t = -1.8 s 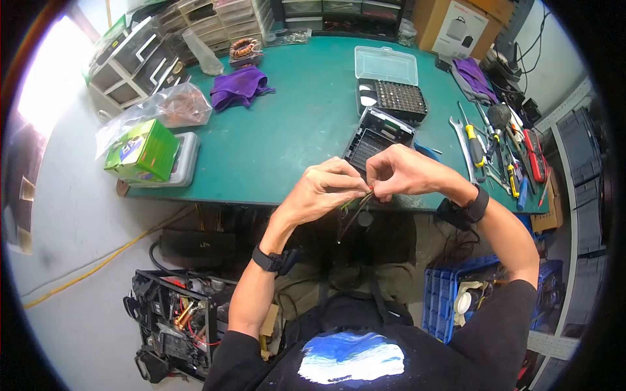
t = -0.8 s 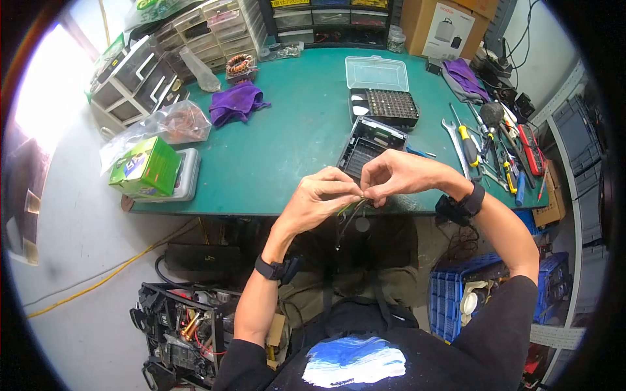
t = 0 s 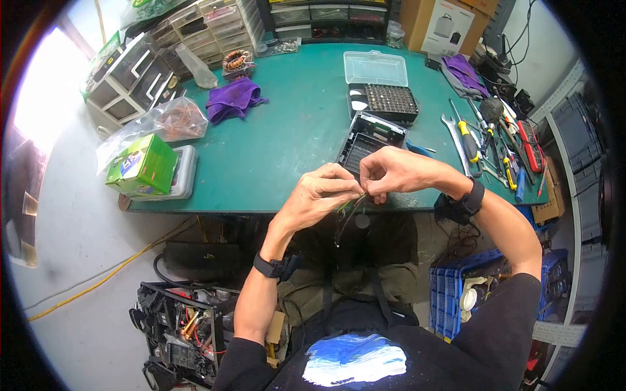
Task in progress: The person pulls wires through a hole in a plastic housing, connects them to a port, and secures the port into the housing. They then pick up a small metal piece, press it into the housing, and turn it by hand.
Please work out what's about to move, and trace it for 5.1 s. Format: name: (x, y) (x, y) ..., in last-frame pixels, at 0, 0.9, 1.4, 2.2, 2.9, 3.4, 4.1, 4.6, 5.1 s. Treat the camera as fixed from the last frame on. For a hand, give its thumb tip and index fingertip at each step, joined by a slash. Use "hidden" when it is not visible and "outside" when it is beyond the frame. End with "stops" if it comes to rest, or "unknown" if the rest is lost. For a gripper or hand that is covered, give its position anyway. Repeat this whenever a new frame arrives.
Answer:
right hand: (366, 191)/(371, 192) (369, 177)/(373, 180) (385, 185)/(387, 180) (395, 196)/(397, 199) (369, 190)/(371, 189) (368, 192)/(374, 191) (368, 196)/(377, 188) (369, 192)/(376, 187) (375, 190)/(377, 190)

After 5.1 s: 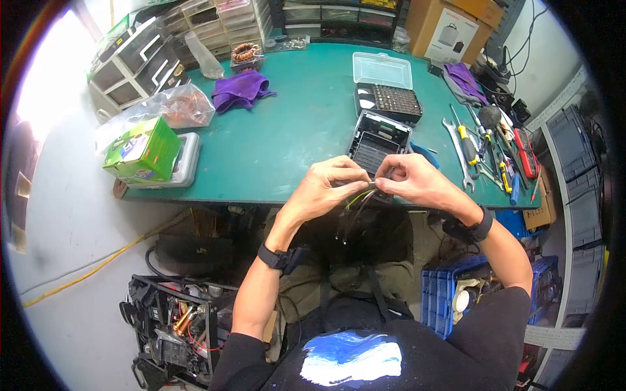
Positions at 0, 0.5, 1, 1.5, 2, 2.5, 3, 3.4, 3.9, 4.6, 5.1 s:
small red wire sleeve: hidden hidden hidden hidden hidden hidden hidden (383, 182) (381, 181) (380, 180) (407, 152)
right hand: (382, 184)/(384, 184) (381, 187)/(387, 185) (378, 191)/(387, 184) (387, 181)/(392, 182) (382, 184)/(387, 186) (380, 186)/(388, 181) (383, 184)/(391, 177) (387, 181)/(393, 177) (385, 179)/(391, 173) (383, 179)/(390, 170) (411, 151)/(416, 149)

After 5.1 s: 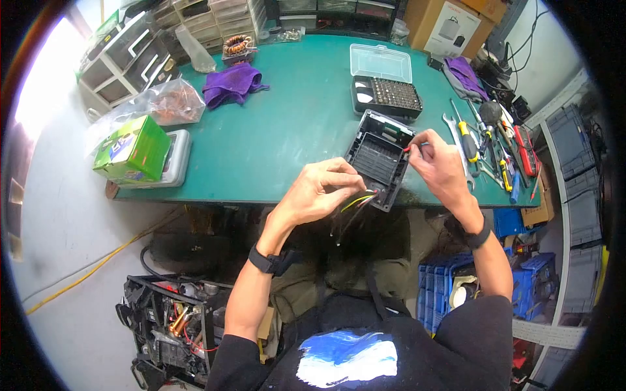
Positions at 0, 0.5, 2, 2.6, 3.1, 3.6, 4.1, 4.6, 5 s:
black plastic housing: (378, 158) (378, 158) (378, 158) (378, 158) (378, 158) (378, 158) (378, 158) (377, 153) (369, 147)
bundle of coloured wires: (357, 201) (357, 198) (319, 188) (302, 195) (319, 197) (358, 194) (361, 201) stops
small red wire sleeve: (407, 150) (479, 199) hidden hidden hidden hidden hidden hidden hidden
left hand: (352, 190)/(361, 185) (353, 184)/(359, 180) (326, 176)/(306, 179) (304, 174)/(291, 176) (323, 179)/(306, 179) (353, 181)/(358, 176) (366, 194)/(369, 185) (372, 194)/(368, 186) (370, 201)/(368, 190)
right hand: (411, 148)/(417, 147) (479, 189)/(477, 199) (490, 216)/(485, 216) (440, 247)/(440, 245) (466, 230)/(463, 230) (475, 224)/(472, 221) (387, 204)/(378, 205) (386, 193)/(384, 200) (383, 189)/(386, 179)

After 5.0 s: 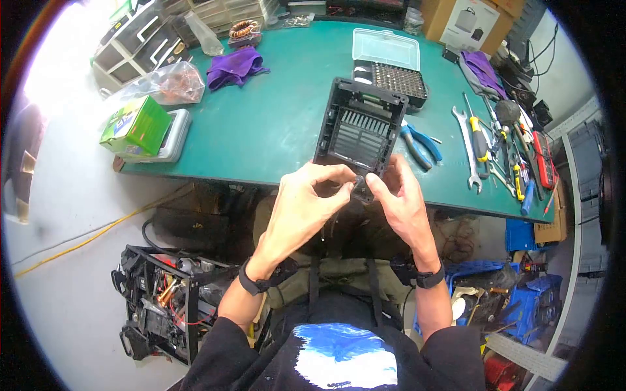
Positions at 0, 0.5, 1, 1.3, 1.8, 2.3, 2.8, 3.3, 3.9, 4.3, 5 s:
black plastic housing: (361, 133) (356, 118) (366, 119) (364, 119) (364, 119) (377, 118) (377, 119) (377, 118) (378, 118) (371, 116) (360, 113)
bundle of coloured wires: (344, 189) (331, 179) (334, 174) (333, 176) (341, 175) (331, 173) (323, 172) (321, 179) (336, 170) (344, 165) (323, 216)
left hand: (350, 189)/(350, 177) (339, 177)/(329, 169) (339, 176)/(328, 169) (341, 176)/(329, 168) (332, 183)/(327, 176) (314, 175)/(312, 182) (258, 191)/(268, 181) (265, 229)/(271, 211) (344, 167)/(342, 151) (345, 166)/(342, 152) (342, 173)/(344, 158)
right hand: (368, 178)/(375, 168) (362, 169)/(369, 129) (360, 180)/(372, 131) (359, 182)/(366, 137) (358, 183)/(366, 140) (364, 175)/(376, 134) (365, 172)/(377, 134) (364, 174)/(377, 140) (362, 178)/(374, 139) (358, 180)/(371, 137) (354, 179)/(363, 144)

